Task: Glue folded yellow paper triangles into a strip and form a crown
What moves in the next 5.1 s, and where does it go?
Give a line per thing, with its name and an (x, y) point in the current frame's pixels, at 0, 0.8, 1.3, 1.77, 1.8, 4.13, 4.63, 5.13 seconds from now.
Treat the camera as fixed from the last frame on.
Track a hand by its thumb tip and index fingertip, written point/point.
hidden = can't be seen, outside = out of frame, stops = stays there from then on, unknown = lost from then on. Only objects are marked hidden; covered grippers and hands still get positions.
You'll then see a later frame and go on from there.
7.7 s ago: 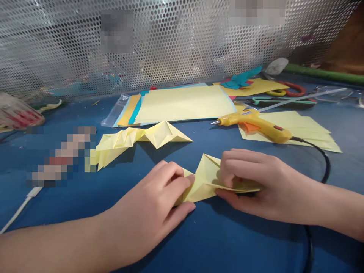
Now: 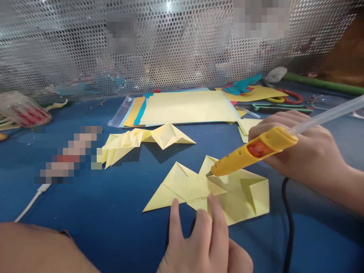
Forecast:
yellow hot glue gun: (255, 151) (256, 154) (253, 153) (260, 160) (261, 160) (268, 126) stops
strip of folded yellow paper triangles: hidden (202, 192) (202, 192) (203, 192) (203, 191) (201, 191) (198, 186) (197, 183)
right hand: (249, 139)/(252, 143) (245, 141)/(249, 144) (247, 141)/(251, 142) (255, 143)/(252, 146) (254, 142)/(252, 146) (232, 223)/(239, 212) (223, 183)/(226, 191) (214, 175)/(225, 182)

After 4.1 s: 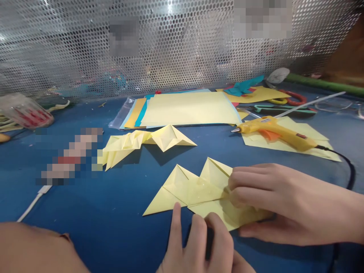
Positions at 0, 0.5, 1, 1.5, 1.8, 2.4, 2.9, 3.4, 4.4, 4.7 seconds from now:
strip of folded yellow paper triangles: (202, 195) (198, 190) (198, 186) stops
right hand: (234, 230)/(240, 217) (224, 187)/(227, 196) (215, 179)/(226, 186) (221, 179)/(207, 178) (223, 181)/(203, 185) (221, 176)/(201, 184) (220, 178)/(203, 183) (228, 190)/(212, 193) (234, 196)/(211, 189) (232, 191)/(209, 191)

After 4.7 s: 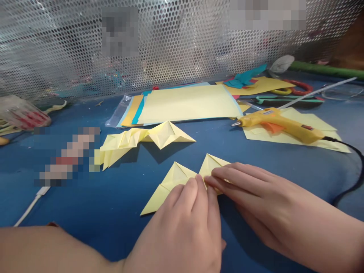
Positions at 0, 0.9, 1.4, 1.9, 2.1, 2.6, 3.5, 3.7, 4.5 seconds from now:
yellow hot glue gun: (275, 121) (275, 121) (275, 121) (275, 121) (275, 121) (275, 121) (271, 119) (266, 121) (267, 95)
strip of folded yellow paper triangles: (197, 183) (200, 180) (196, 184) (152, 201) (147, 201) stops
folded yellow paper triangle: (169, 134) (169, 134) (169, 134) (169, 134) (169, 134) (170, 136) (236, 159) (231, 176) (233, 198)
left hand: (217, 229)/(212, 186) (200, 196)/(206, 203) (177, 190)/(187, 194) (121, 191)/(126, 203) (129, 151)/(134, 166) (181, 119)/(161, 132) (209, 153)/(219, 169) (207, 165)/(220, 177) (201, 203)/(207, 214)
right hand: (232, 189)/(209, 189) (251, 148)/(241, 164) (277, 146)/(260, 162) (269, 146)/(256, 160) (266, 147)/(254, 161) (265, 147)/(252, 162) (265, 135)/(296, 121) (270, 129)/(283, 132) (265, 118)/(274, 118)

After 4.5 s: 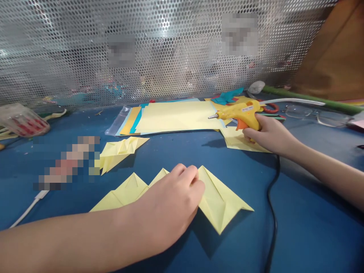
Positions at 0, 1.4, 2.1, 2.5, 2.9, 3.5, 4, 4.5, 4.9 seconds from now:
yellow hot glue gun: (240, 113) hidden (259, 118) (247, 151) (237, 157) (236, 165) (249, 155) (242, 164) (241, 163)
folded yellow paper triangle: (215, 197) (210, 191) (205, 176) (205, 175) (200, 174) stops
left hand: (187, 197)/(191, 206) (182, 200)/(190, 204) (188, 176)/(187, 174) (176, 175)/(185, 184) (172, 195)/(186, 193) (172, 206)/(192, 189) (171, 206)/(191, 193) stops

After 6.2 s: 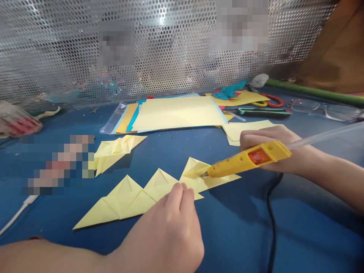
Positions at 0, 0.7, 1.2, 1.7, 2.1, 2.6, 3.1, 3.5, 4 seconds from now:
yellow hot glue gun: (248, 159) (247, 160) (251, 165) (253, 151) (250, 158) (262, 139) (257, 105) (241, 126) (244, 127)
folded yellow paper triangle: (202, 176) (202, 176) (202, 175) (203, 176) (203, 176) (204, 175) (204, 175) (209, 179) (210, 177)
left hand: (171, 208)/(191, 193) (177, 205)/(189, 192) (191, 206)/(205, 189) (180, 206)/(191, 195) (178, 206)/(192, 193) (174, 210)/(188, 204) (174, 206)/(185, 210) (184, 211)/(193, 212) (207, 220)/(205, 191)
right hand: (239, 153)/(252, 154) (236, 156)/(250, 156) (239, 161)/(251, 160) (243, 147)/(255, 150) (239, 148)/(256, 152) (244, 144)/(260, 140) (238, 118)/(263, 124) (237, 120)/(251, 129) (226, 169)/(207, 167)

